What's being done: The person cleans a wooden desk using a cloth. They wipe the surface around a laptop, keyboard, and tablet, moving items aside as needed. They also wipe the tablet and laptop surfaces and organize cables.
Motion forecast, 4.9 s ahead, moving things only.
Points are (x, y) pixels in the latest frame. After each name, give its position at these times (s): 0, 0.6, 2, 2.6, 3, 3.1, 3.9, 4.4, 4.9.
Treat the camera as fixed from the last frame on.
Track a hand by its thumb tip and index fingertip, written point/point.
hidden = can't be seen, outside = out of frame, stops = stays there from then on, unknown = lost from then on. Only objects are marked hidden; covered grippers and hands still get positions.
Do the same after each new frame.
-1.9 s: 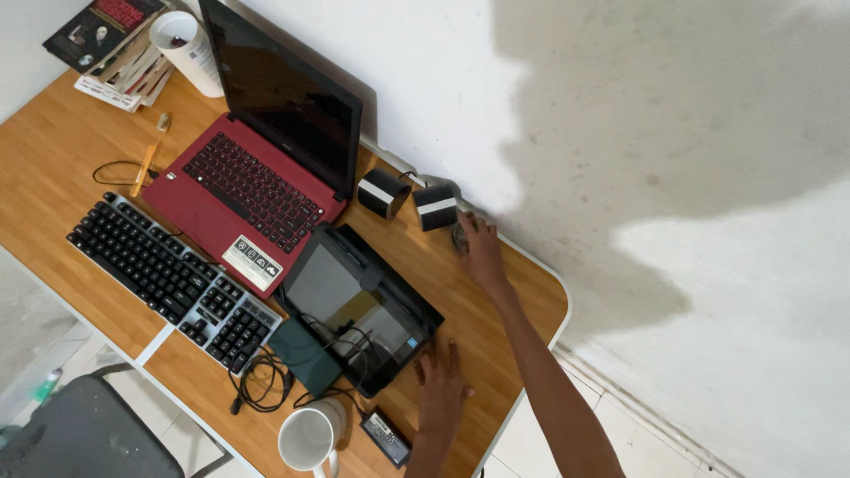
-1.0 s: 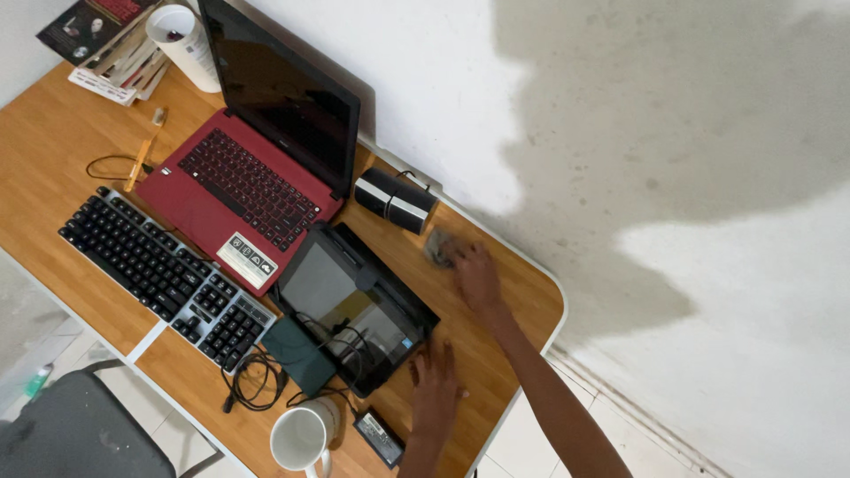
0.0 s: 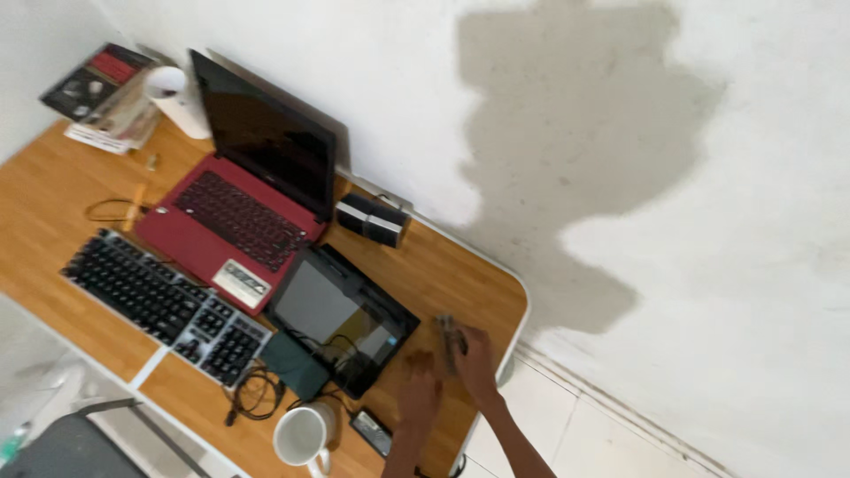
grey cleaning cloth: (449, 340) (405, 353) (409, 350) (420, 343) (397, 328) (390, 328) (289, 272) (230, 219) (149, 188)
black tablet in folio case: (341, 317) (356, 311) (387, 312) (392, 309) (374, 293) (369, 294) (285, 259) (237, 230) (177, 211)
left hand: (442, 381)/(430, 349) (333, 302)/(303, 273) (330, 301)/(309, 255) (336, 298)/(307, 254) (297, 280)/(280, 238) (289, 277)/(274, 237) (171, 237)/(149, 202) (117, 212)/(74, 182) (46, 188)/(10, 162)
right hand: (456, 339)/(456, 323) (397, 340)/(415, 329) (409, 324)/(420, 320) (424, 315)/(435, 312) (403, 296)/(415, 288) (397, 294)/(410, 286) (271, 247)/(313, 226) (207, 199)/(240, 170) (124, 166)/(162, 137)

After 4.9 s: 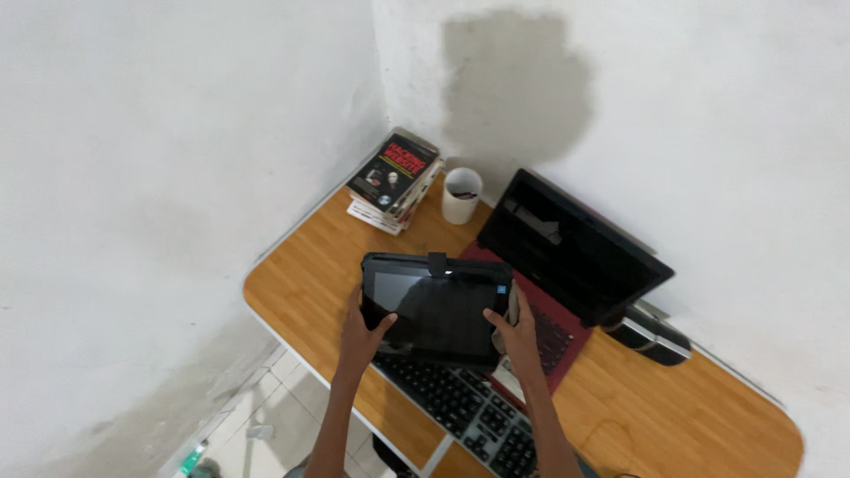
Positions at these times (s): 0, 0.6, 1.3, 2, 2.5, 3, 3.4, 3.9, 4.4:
grey cleaning cloth: (503, 332) (441, 284) (392, 223) (386, 214) (381, 196) (371, 197) (369, 195) (372, 197) (384, 204)
black tablet in folio case: (436, 311) (391, 284) (350, 258) (348, 252) (341, 245) stops
left hand: (395, 314)/(359, 282) (340, 286)/(304, 261) (314, 265)/(274, 261) (310, 262)/(271, 251) (286, 247)/(255, 235) (273, 251)/(257, 241) (267, 250)/(257, 244) (271, 238)/(255, 231) (268, 233)/(254, 231)
right hand: (485, 309)/(507, 275) (421, 269)/(439, 241) (375, 218)/(383, 193) (369, 212)/(378, 186) (363, 203)/(375, 179) (366, 202)/(371, 190) (367, 198)/(370, 187) (364, 193)/(370, 180) (371, 194)/(379, 176)

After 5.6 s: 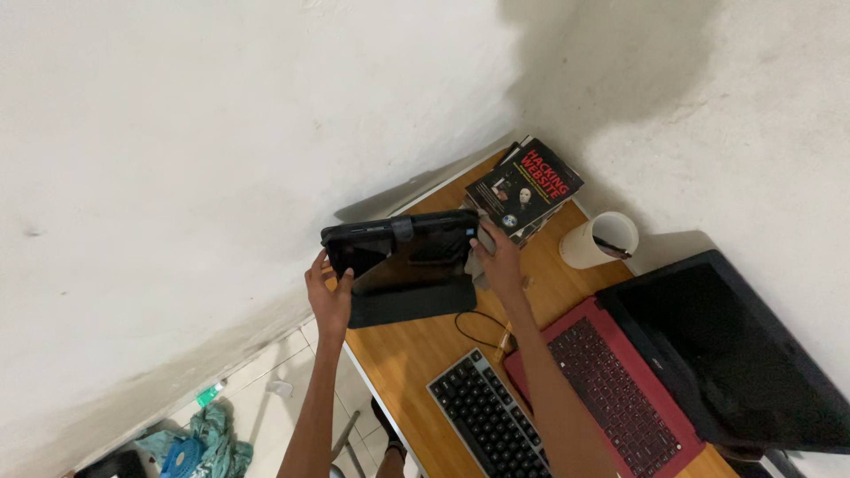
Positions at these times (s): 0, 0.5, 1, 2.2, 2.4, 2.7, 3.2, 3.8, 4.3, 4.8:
grey cleaning cloth: (478, 258) (476, 258) (473, 279) (616, 395) (663, 449) outside outside outside outside outside
left hand: (349, 270)/(324, 248) (354, 277)/(326, 255) (362, 284)/(323, 255) (571, 384)/(579, 356) (625, 432)/(635, 404) outside outside outside outside outside
right hand: (471, 240)/(482, 218) (467, 258)/(481, 226) (465, 289)/(482, 266) (637, 420)/(656, 407) outside/(709, 474) outside outside outside outside outside

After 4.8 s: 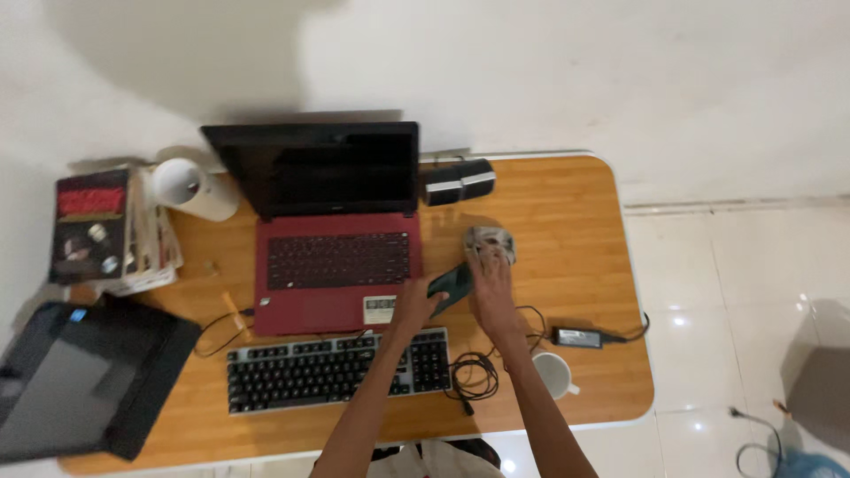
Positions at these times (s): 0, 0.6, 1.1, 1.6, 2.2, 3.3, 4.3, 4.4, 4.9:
grey cleaning cloth: (489, 246) (449, 242) (449, 242) (449, 242) (449, 242) (449, 242) (430, 266) (433, 262) (478, 221)
dark green power bank: (449, 287) (280, 312) (156, 381) (158, 386) (145, 382) (129, 383) stops
left hand: (449, 294)/(446, 274) (252, 321)/(244, 313) (131, 420)/(76, 410) (131, 433)/(87, 419) (117, 425)/(79, 414) (221, 347)/(205, 331) (412, 274)/(405, 247) stops
right hand: (480, 290)/(472, 254) (285, 326)/(260, 290) (164, 374)/(113, 363) (158, 394)/(122, 358) (144, 395)/(119, 356) (285, 275)/(288, 268) (435, 284)/(422, 270) (437, 278)/(425, 266) (481, 230)/(482, 218)

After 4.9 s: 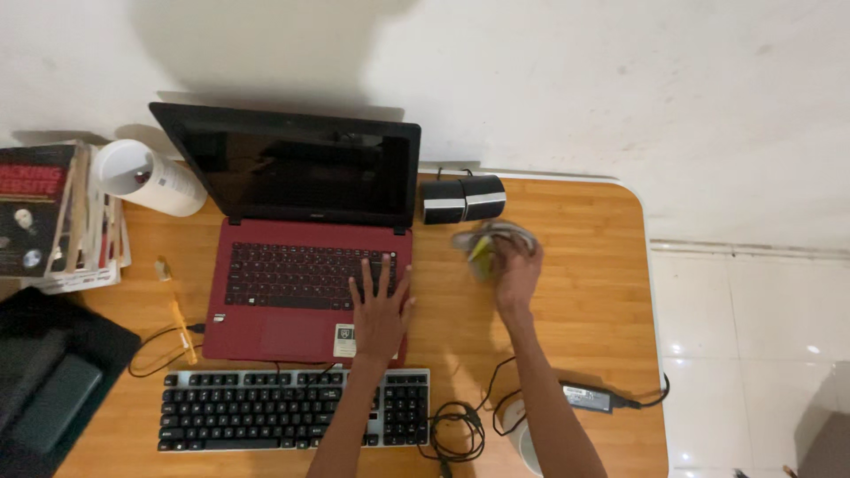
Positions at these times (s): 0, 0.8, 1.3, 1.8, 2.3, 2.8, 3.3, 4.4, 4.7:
grey cleaning cloth: (493, 246) (551, 256) (444, 283) (443, 283) (439, 289) (443, 293) (484, 285) (500, 292) (500, 292)
white mug with handle: (523, 441) (523, 441) (523, 441) (523, 441) (523, 441) (523, 441) (523, 441) (540, 438) (551, 446)
left hand: (413, 298)/(408, 266) (416, 301)/(410, 268) (417, 301)/(413, 268) (413, 300)/(409, 266) (415, 302)/(412, 269) (413, 304)/(410, 270) (415, 304)/(410, 272) (502, 395)/(503, 372) (499, 395)/(498, 376)
right hand: (495, 258)/(498, 244) (526, 285)/(533, 269) (455, 331)/(450, 297) (447, 328)/(443, 294) (451, 332)/(433, 315) (444, 328)/(436, 304) (480, 314)/(484, 292) (514, 450)/(555, 399) (529, 475)/(553, 420)

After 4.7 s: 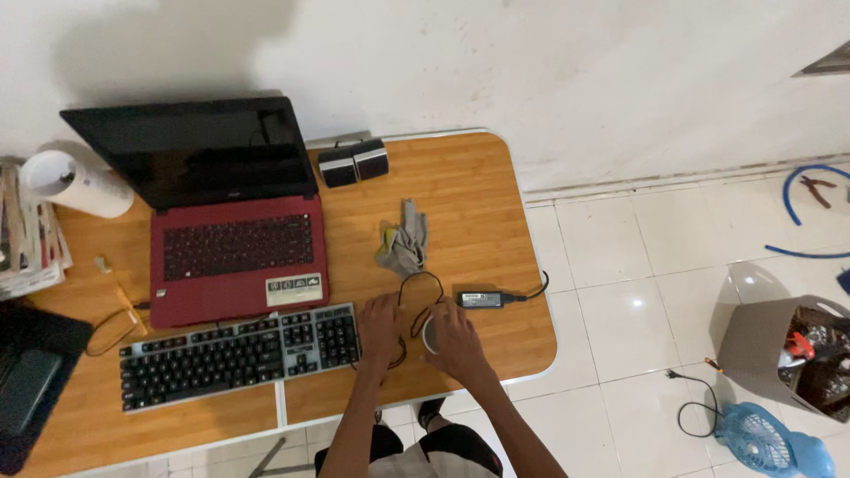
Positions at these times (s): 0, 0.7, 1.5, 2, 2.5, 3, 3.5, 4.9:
white mug with handle: (437, 333) (405, 302) (201, 304) (58, 310) (37, 274) (36, 261) (45, 268) (90, 258)
left hand: (399, 310)/(397, 295) (368, 309)/(366, 308) (221, 332)/(189, 310) (112, 328)/(63, 306) (83, 316)/(41, 303) (70, 319)/(52, 304) (46, 299)/(11, 281) (315, 268)/(309, 246)
right hand: (422, 358)/(433, 310) (394, 315)/(411, 268) (198, 328)/(211, 263) (56, 340)/(45, 275) (38, 298)/outside (37, 277)/outside (26, 282)/outside (340, 234)/(353, 213)

